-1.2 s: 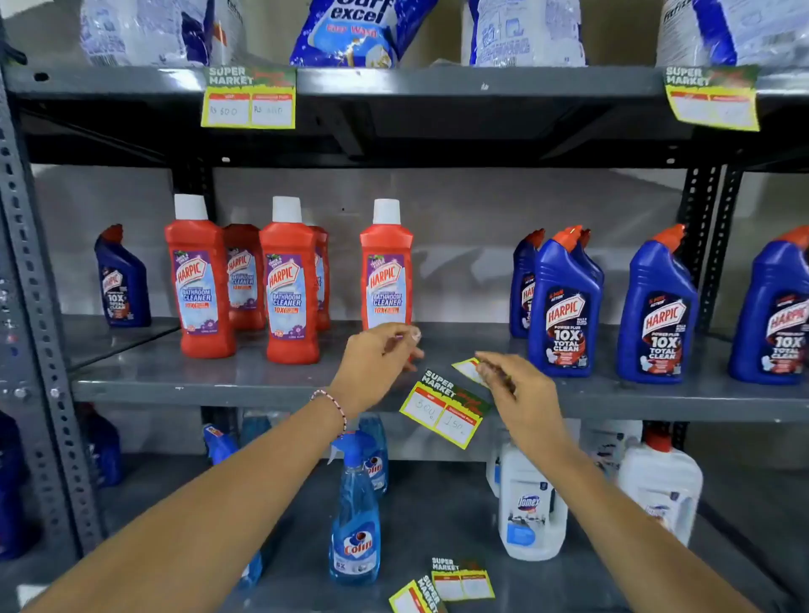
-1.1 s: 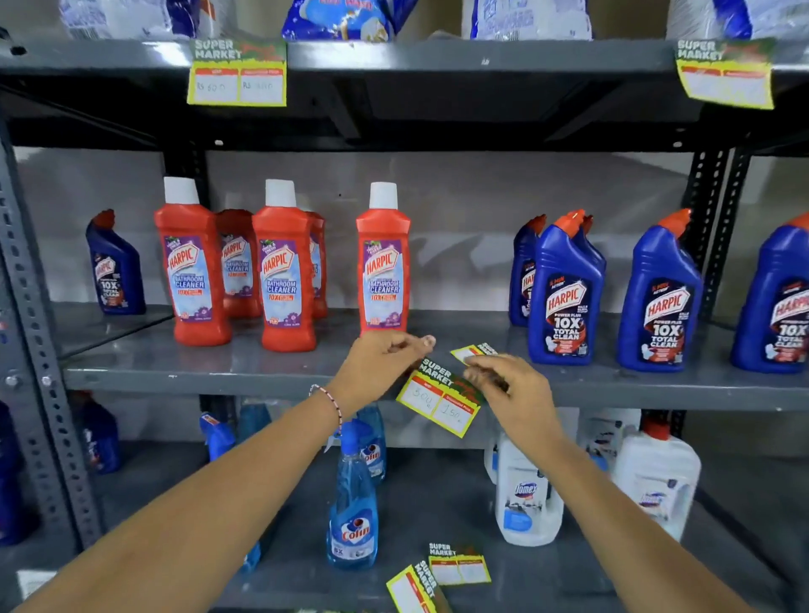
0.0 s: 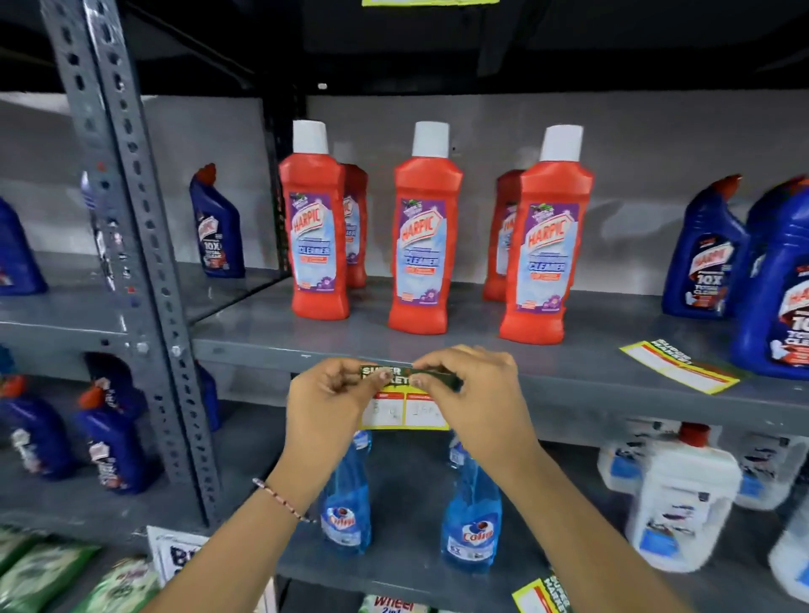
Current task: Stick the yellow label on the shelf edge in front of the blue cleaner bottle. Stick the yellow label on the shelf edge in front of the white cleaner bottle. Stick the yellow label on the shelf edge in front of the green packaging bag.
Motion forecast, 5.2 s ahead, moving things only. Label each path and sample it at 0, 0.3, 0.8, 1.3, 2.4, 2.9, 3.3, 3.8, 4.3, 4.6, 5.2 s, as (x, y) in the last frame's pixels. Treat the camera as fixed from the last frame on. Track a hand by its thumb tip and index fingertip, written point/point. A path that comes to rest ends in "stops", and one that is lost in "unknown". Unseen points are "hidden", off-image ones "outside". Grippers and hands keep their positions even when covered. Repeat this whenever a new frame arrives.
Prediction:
yellow price label marked 198/99: (680, 365) (680, 365) (680, 365) (684, 364) outside outside outside outside stops
yellow supermarket price label: (578, 583) (578, 583) (578, 583) (578, 583) (578, 583) (578, 583) (578, 583) (578, 583) (576, 587) (629, 612) outside
left hand: (384, 375)/(378, 379) (386, 368)/(377, 374) (411, 336)/(394, 345) (652, 337)/(631, 328) outside outside outside (632, 538)/(632, 543) (576, 573)/(572, 561) (633, 582)/(633, 575) outside
right hand: (415, 378)/(415, 369) (409, 373)/(410, 366) (509, 381)/(490, 368) (698, 367)/(719, 349) outside outside outside (743, 553)/(757, 586) (612, 600)/(611, 553) (662, 598)/(659, 589) outside

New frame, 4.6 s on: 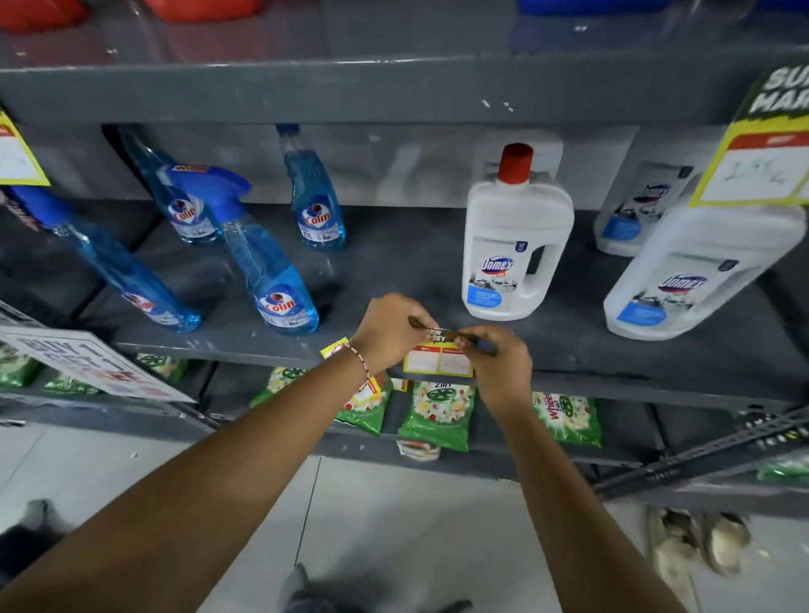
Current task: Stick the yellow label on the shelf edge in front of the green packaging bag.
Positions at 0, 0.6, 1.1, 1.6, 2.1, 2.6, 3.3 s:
yellow supermarket price label: (440, 355) (537, 398) (549, 400) (532, 399) stops
yellow supermarket price label: (358, 379) (358, 379) (358, 379) (362, 378) (313, 401) (209, 373) (205, 365)
left hand: (427, 333)/(432, 327) (526, 390)/(528, 397) (525, 380)/(516, 385) (385, 363)/(383, 339) (292, 386)/(295, 385) (188, 364)/(181, 370) (168, 357)/(165, 374)
right hand: (461, 344)/(459, 337) (557, 394)/(559, 388) (568, 384)/(594, 393) (540, 400)/(534, 396) (335, 388)/(332, 385) (210, 361)/(211, 357) (244, 368)/(233, 356)

